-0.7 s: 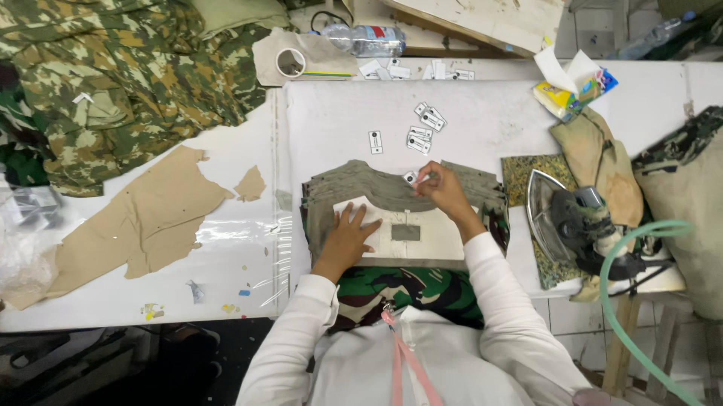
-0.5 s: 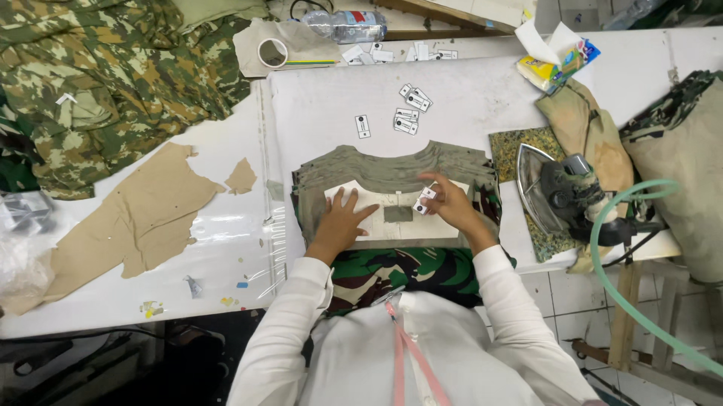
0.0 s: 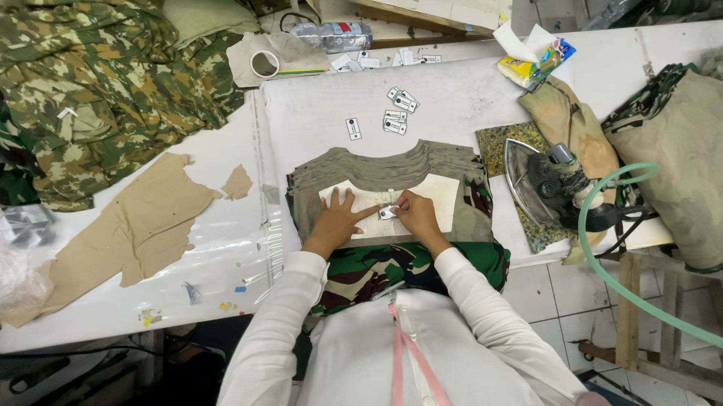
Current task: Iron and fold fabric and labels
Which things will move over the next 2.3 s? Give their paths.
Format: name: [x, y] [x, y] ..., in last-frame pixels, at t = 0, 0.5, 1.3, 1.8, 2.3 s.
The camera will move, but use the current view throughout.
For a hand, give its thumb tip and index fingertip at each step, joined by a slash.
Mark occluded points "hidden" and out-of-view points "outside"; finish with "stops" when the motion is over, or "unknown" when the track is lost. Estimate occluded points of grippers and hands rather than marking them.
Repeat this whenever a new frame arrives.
steam iron with green hose: [548, 186] [548, 186] [544, 177] [434, 205] [403, 195]
left hand: [363, 231]/[377, 206] [362, 231]/[378, 212] [359, 229]/[381, 212] [362, 232]/[377, 215] [355, 210]/[357, 193]
right hand: [395, 211]/[398, 207] [393, 212]/[411, 200] [537, 168]/[563, 143] [434, 205]/[437, 183] [385, 184]/[399, 174]

